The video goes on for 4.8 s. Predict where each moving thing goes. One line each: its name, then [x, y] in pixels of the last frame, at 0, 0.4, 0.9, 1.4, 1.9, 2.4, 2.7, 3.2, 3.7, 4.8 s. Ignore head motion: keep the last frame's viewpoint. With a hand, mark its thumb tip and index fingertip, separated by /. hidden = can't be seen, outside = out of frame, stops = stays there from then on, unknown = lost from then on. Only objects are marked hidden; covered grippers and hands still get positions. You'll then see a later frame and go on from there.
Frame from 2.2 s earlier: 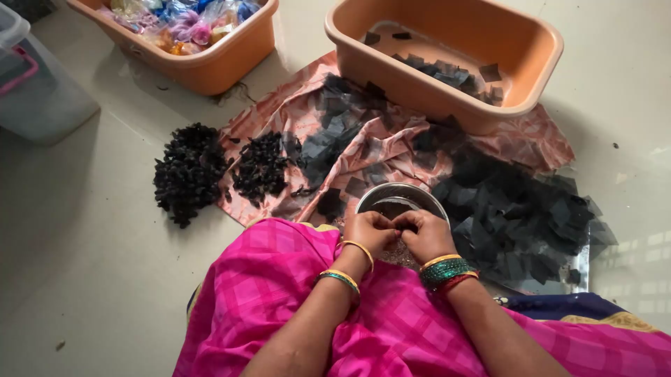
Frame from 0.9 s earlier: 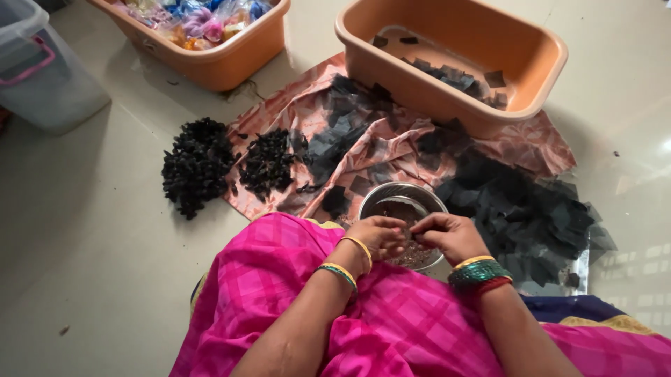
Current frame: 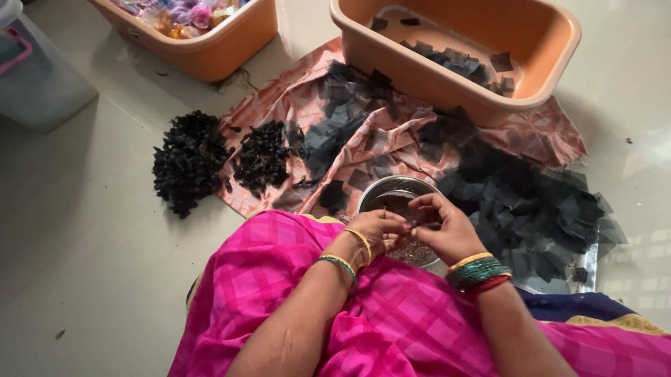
small black fabric piece: [412, 224] [407, 224] [390, 234] [392, 237] [397, 227] [403, 216] [402, 218] [403, 228] [406, 225] [411, 221]
left hand: [403, 225]/[400, 220] [402, 221]/[391, 213] [371, 192]/[397, 211] [375, 189]/[418, 207] [389, 207]/[405, 210] [402, 218]/[412, 218] [401, 212]/[412, 214] [407, 230]/[414, 232] [407, 229]/[412, 231] [410, 216]/[410, 231]
right hand: [414, 232]/[411, 208] [409, 229]/[405, 221] [399, 239]/[390, 234] [402, 238]/[396, 232] [405, 227]/[402, 222] [410, 216]/[415, 211] [404, 229]/[406, 221] [411, 240]/[402, 223] [414, 225]/[401, 215] [417, 227]/[409, 206]

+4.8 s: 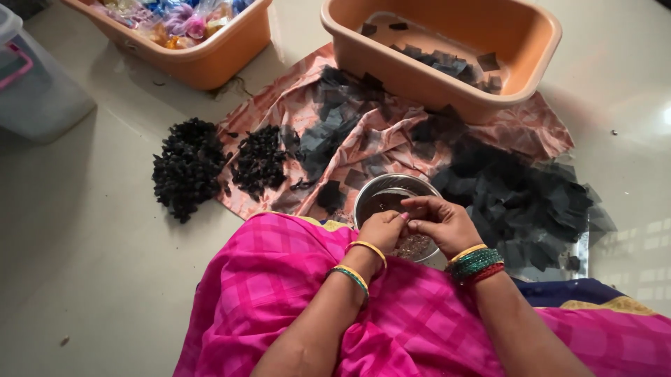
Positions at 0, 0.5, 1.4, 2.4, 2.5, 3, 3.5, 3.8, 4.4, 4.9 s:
left hand: [406, 214]/[407, 229] [409, 215]/[412, 229] [284, 163]/[263, 170] [422, 220]/[417, 205] [424, 219]/[417, 209] [410, 210]/[405, 203] [388, 200]/[380, 183] [407, 237]/[401, 197] [348, 144]/[333, 105] [438, 335]/[409, 323]
right hand: [412, 223]/[404, 204] [412, 210]/[406, 204] [499, 229]/[497, 220] [476, 213]/[473, 207] [468, 218]/[461, 209] [560, 179]/[555, 180] [558, 204]/[555, 204] [520, 203]/[518, 201] [502, 210]/[500, 201] [492, 193]/[490, 176]

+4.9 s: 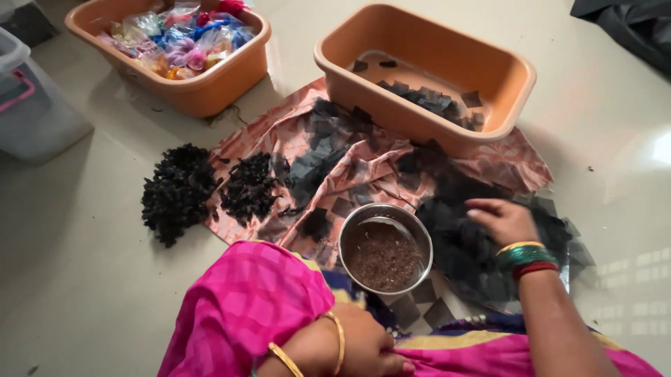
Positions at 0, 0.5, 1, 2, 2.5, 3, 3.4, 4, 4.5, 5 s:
small black fabric square: hidden hidden hidden hidden [353, 201] [323, 214] [259, 184] [373, 243] [372, 249] [373, 264]
left hand: [412, 366]/[387, 354] [412, 327]/[416, 320] [431, 260]/[429, 248] [390, 249]/[385, 248] [336, 202]/[335, 200] [318, 230]/[328, 189] [243, 202]/[243, 173] [365, 247]/[364, 242] [366, 260]/[366, 257] [376, 270]/[375, 266]
right hand: [469, 221]/[468, 204] [528, 214]/[528, 209] [485, 237]/[476, 224] [518, 208]/[510, 212] [507, 185]/[503, 188] [566, 203]/[574, 204] [561, 220]/[616, 211] [410, 270]/[395, 252] [394, 276]/[386, 267] [384, 267]/[373, 260]

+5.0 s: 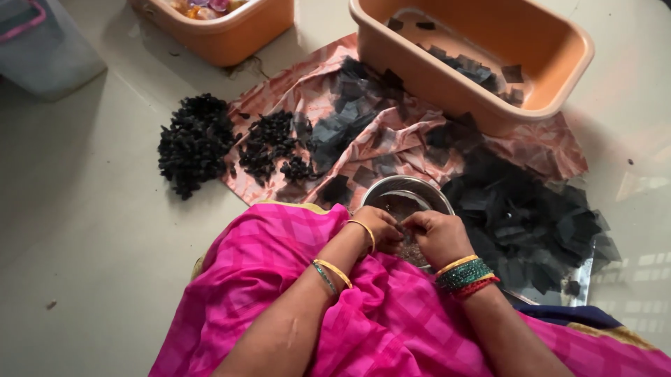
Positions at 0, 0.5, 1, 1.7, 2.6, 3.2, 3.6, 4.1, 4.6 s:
small black fabric square: [401, 226] [403, 225] [403, 223] [402, 222] [409, 213] [401, 218] [409, 220] stops
left hand: [401, 234]/[400, 230] [399, 233]/[399, 229] [394, 224]/[392, 216] [395, 219]/[394, 216] [405, 221]/[403, 206] [398, 223]/[393, 205] [407, 227]/[404, 216] [406, 221]/[401, 216] [405, 222]/[404, 216]
right hand: [415, 229]/[405, 222] [412, 227]/[407, 213] [417, 226]/[413, 217] [415, 225]/[409, 220] [416, 225]/[412, 198] [417, 224]/[410, 214] [415, 222]/[410, 206] [415, 225]/[406, 210] [415, 224]/[406, 216]

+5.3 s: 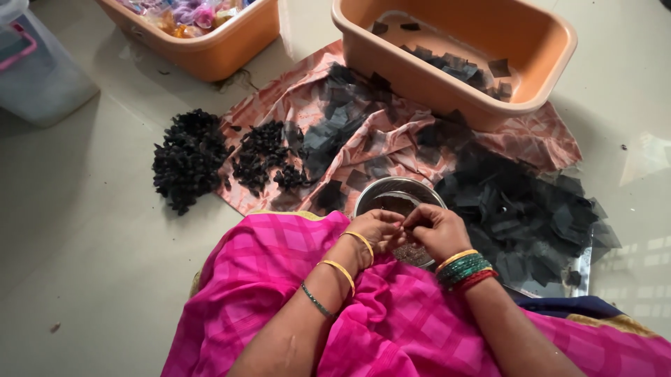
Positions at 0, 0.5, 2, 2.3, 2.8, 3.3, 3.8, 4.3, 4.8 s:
small black fabric square: [404, 226] [403, 228] [388, 239] [392, 232] [402, 223] [408, 218] [402, 223] [406, 232] [406, 230]
left hand: [399, 223]/[399, 220] [399, 225]/[399, 221] [362, 188]/[407, 202] [368, 186]/[420, 203] [384, 198]/[413, 202] [407, 223]/[415, 217] [398, 216]/[408, 217] [408, 236]/[412, 240] [406, 235]/[408, 236]
right hand: [415, 231]/[407, 226] [412, 231]/[407, 224] [398, 241]/[388, 234] [400, 235]/[391, 226] [409, 226]/[406, 222] [415, 216]/[420, 213] [409, 234]/[406, 226] [420, 240]/[408, 231] [423, 238]/[402, 222]

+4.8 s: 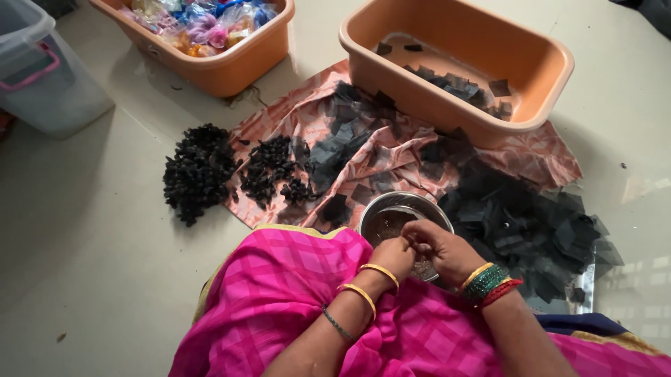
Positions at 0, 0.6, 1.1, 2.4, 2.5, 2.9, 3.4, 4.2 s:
left hand: [410, 246]/[411, 247] [412, 239]/[418, 229] [429, 239]/[427, 240] [413, 235]/[410, 240] [406, 229]/[402, 235] [326, 183]/[354, 181] [377, 198]/[378, 196] [429, 238]/[427, 218]
right hand: [427, 249]/[406, 233] [422, 231]/[412, 217] [438, 224]/[434, 212] [421, 229]/[410, 224] [423, 224]/[407, 224] [479, 229]/[477, 221] [520, 234]/[532, 224] [445, 231]/[443, 223]

